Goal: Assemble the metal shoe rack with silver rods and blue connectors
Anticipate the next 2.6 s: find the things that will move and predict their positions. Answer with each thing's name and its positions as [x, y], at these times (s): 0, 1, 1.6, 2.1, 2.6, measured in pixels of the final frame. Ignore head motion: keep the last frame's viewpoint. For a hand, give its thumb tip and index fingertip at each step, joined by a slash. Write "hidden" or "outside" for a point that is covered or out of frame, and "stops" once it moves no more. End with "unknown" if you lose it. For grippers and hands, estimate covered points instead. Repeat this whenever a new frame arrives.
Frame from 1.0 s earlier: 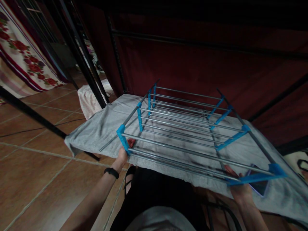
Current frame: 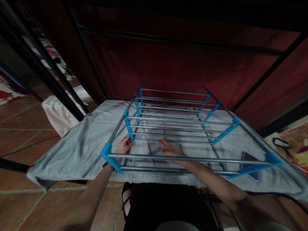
right hand: [161, 150]/[157, 146] [150, 143]/[148, 142] stops

